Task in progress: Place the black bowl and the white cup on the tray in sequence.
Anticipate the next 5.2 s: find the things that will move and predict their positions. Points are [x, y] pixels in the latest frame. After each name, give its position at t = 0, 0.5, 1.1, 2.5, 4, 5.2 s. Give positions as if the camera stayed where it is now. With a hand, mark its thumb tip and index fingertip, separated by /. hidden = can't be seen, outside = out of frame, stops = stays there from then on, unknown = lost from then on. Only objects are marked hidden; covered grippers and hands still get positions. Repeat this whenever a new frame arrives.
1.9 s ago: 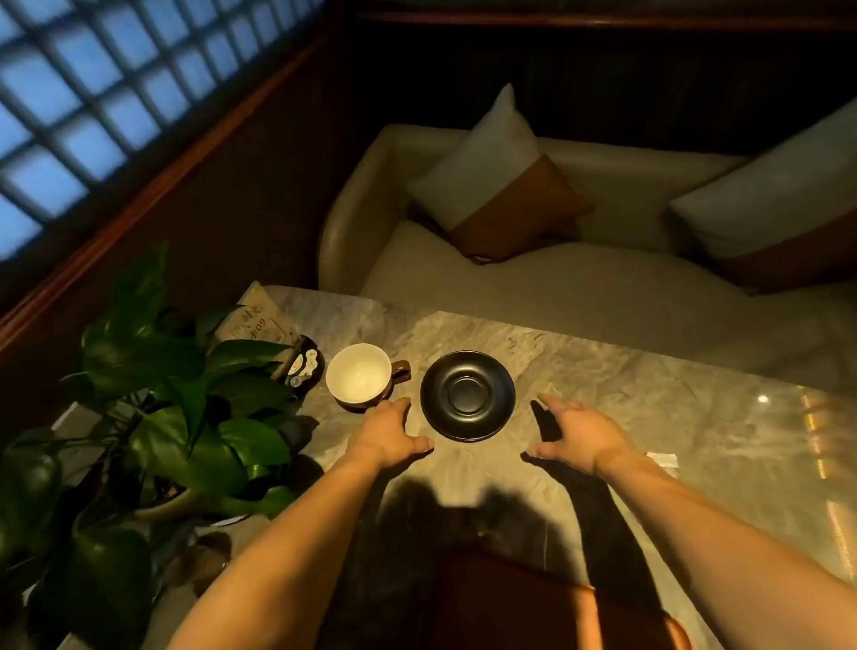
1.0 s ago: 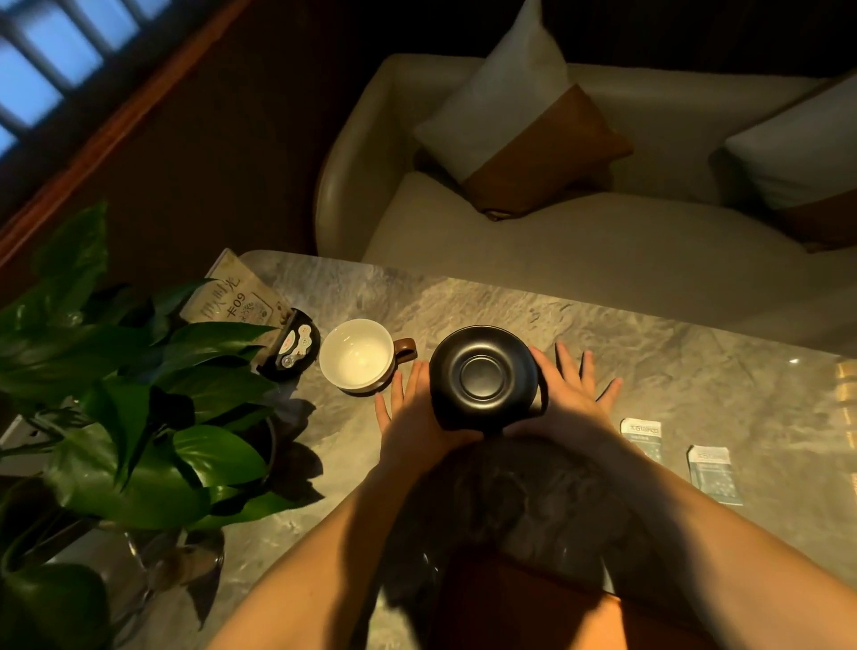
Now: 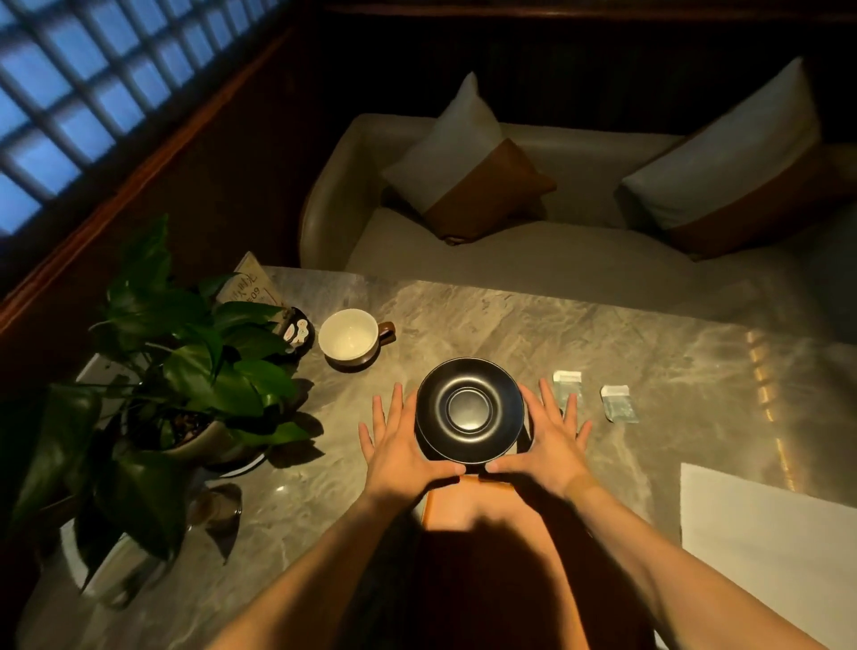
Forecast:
shallow black bowl: [469, 410] [476, 506] [477, 560] [474, 562] [477, 569] [477, 569]
white cup with brown handle: [349, 338] [349, 338] [349, 338] [349, 338] [349, 337] [406, 354]
left hand: [467, 473]/[416, 386] [458, 583]/[419, 466] [466, 645]/[420, 521] [457, 641]/[413, 526] [361, 369]/[310, 328] [417, 390]/[384, 332]
right hand: [482, 476]/[519, 384] [475, 588]/[538, 489] [476, 644]/[539, 543] [475, 645]/[537, 547] [401, 340]/[396, 310] [448, 357]/[444, 345]

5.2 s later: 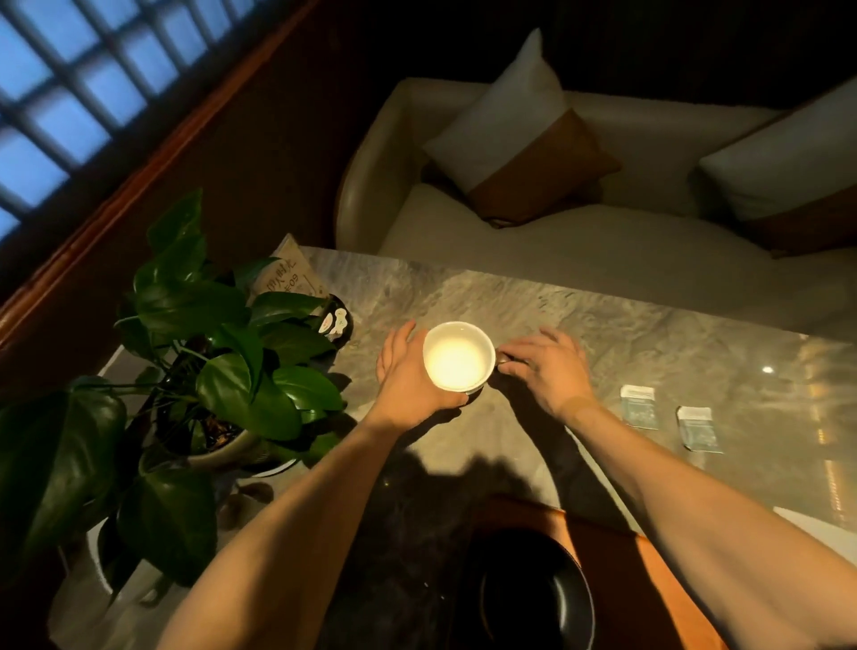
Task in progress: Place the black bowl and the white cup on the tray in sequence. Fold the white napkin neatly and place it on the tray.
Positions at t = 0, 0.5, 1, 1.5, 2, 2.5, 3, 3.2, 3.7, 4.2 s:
white cup with brown handle: [458, 358] [539, 477] [544, 600] [535, 621] stops
left hand: [470, 401]/[434, 331] [532, 529]/[509, 423] outside/[523, 531] outside/[517, 552] outside/[513, 551] outside/[514, 556] outside/[512, 552] outside/[513, 553] outside outside
right hand: [506, 365]/[501, 349] [587, 495]/[585, 468] [596, 630]/[592, 594] outside/[583, 618] [588, 646]/[582, 614] [593, 640]/[585, 609] [591, 643]/[585, 611] [587, 649]/[586, 611] outside outside

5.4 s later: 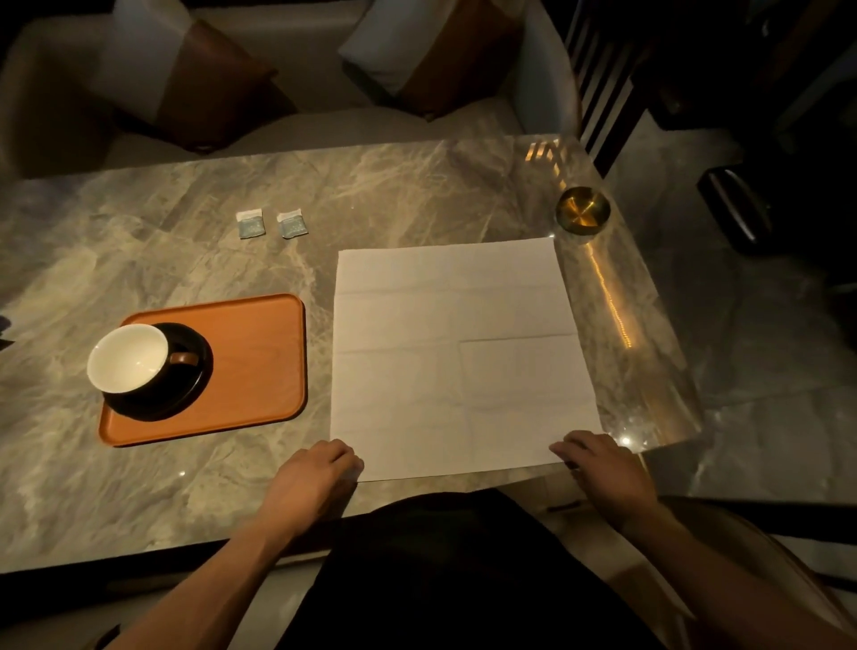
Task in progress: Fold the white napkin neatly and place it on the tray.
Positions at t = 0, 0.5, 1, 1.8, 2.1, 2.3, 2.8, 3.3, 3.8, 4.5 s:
white napkin: [458, 346] [459, 346] [457, 354] [453, 338] [455, 327] [454, 324] [453, 323] [456, 329] [457, 328] [455, 321]
left hand: [348, 486]/[355, 470] [343, 468]/[351, 457] [335, 464]/[347, 459] [323, 349]/[327, 351] [325, 304]/[328, 302] [328, 283]/[332, 283] [335, 260]/[337, 263] [337, 259]/[337, 265] [339, 260]/[334, 265] [349, 291]/[329, 278]
right hand: [576, 474]/[557, 451] [597, 467]/[570, 445] [591, 460]/[583, 461] [588, 340]/[582, 335] [574, 298]/[571, 294] [568, 272]/[562, 274] [553, 248]/[549, 251] [547, 250]/[544, 252] [545, 247]/[549, 250] [546, 267]/[558, 262]

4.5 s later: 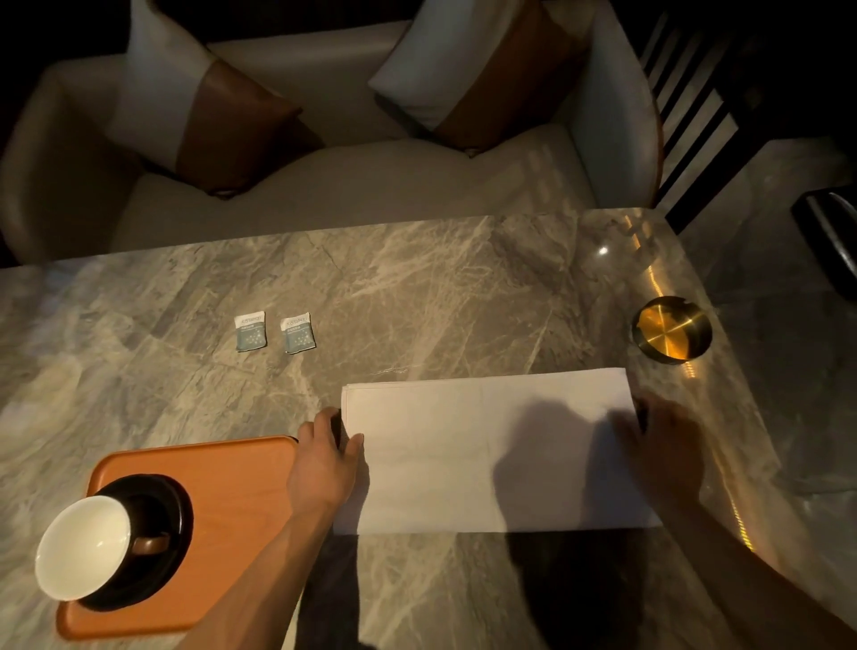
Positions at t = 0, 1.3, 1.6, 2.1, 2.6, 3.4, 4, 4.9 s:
white napkin: [491, 453] [493, 454] [491, 454] [490, 457] [548, 460] [584, 450] [567, 439] [565, 445]
left hand: [359, 435]/[336, 413] [374, 479]/[355, 473] [356, 450]/[359, 464] [361, 445]/[357, 451] [471, 422]/[456, 422] [635, 430]/[624, 436] [647, 440]/[623, 440] [566, 465]/[552, 426]
right hand: [618, 416]/[634, 405] [593, 517]/[608, 462] [591, 518]/[606, 464] [632, 512]/[656, 468] [635, 507]/[662, 463] [670, 505]/[679, 475] [685, 511]/[683, 474] [586, 451]/[584, 415]

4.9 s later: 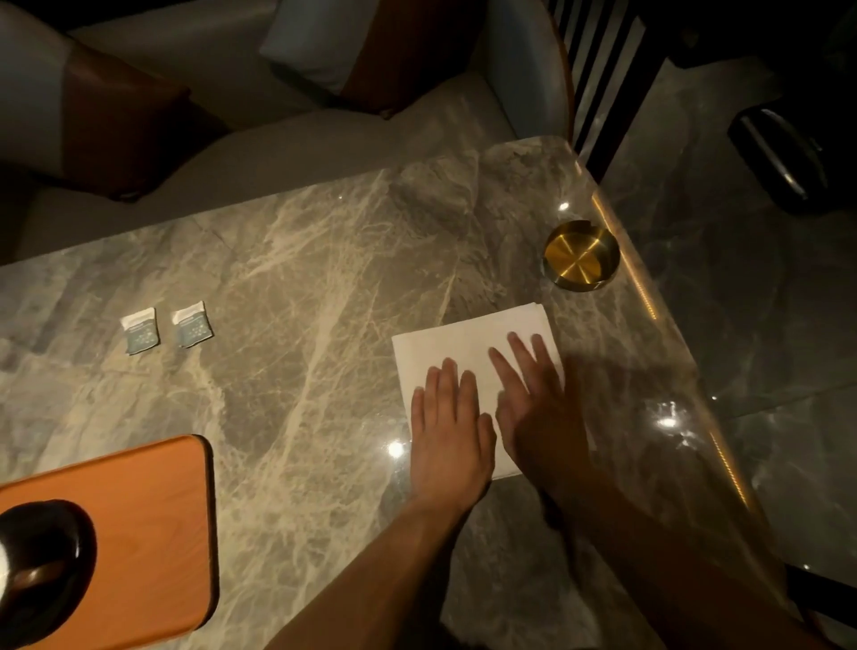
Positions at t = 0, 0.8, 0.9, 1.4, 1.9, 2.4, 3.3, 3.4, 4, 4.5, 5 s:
white napkin: [481, 393] [481, 397] [481, 397] [481, 397] [481, 397] [486, 399] [490, 404] [491, 405] [498, 437] stops
left hand: [479, 412]/[465, 376] [434, 382]/[400, 339] [430, 377]/[396, 336] [458, 455]/[433, 405] [440, 417]/[427, 386] [418, 356]/[404, 322] [403, 353]/[398, 349] [401, 360]/[398, 355] [410, 455]/[408, 441] [412, 489]/[412, 475] [426, 510]/[421, 484]
right hand: [499, 394]/[496, 358] [506, 410]/[513, 362] [505, 410]/[512, 363] [503, 424]/[510, 377] [516, 388]/[516, 350] [520, 344]/[509, 299] [540, 335]/[537, 328] [543, 339]/[541, 335] [583, 423]/[573, 408] [580, 474]/[574, 455] [582, 479]/[573, 454]

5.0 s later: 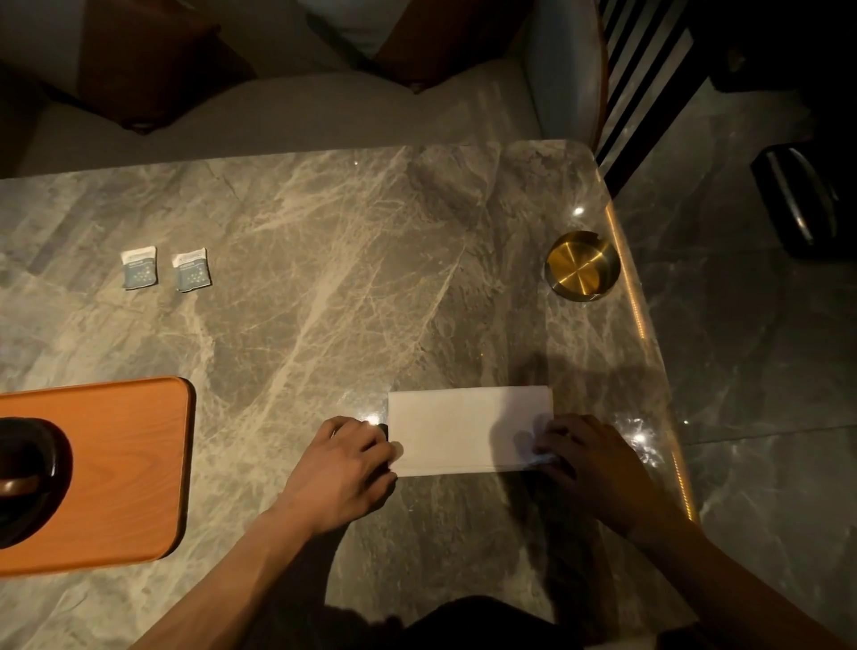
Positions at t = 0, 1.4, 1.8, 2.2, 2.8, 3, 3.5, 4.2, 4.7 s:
white napkin: [471, 430] [462, 432] [454, 431] [454, 436] [420, 415] [421, 414] [461, 412] stops
left hand: [394, 483]/[393, 458] [392, 474]/[389, 462] [415, 443]/[405, 434] [413, 438]/[387, 392] [357, 398]/[349, 390] [378, 395]/[373, 383] [458, 402]/[447, 377] [496, 397]/[484, 382] [475, 461]/[499, 424]
right hand: [545, 477]/[541, 453] [534, 484]/[536, 458] [482, 450]/[489, 404] [503, 451]/[513, 396] [454, 436]/[472, 384] [449, 435]/[471, 382] [493, 478]/[506, 420] [491, 478]/[499, 423] [511, 445]/[507, 409]

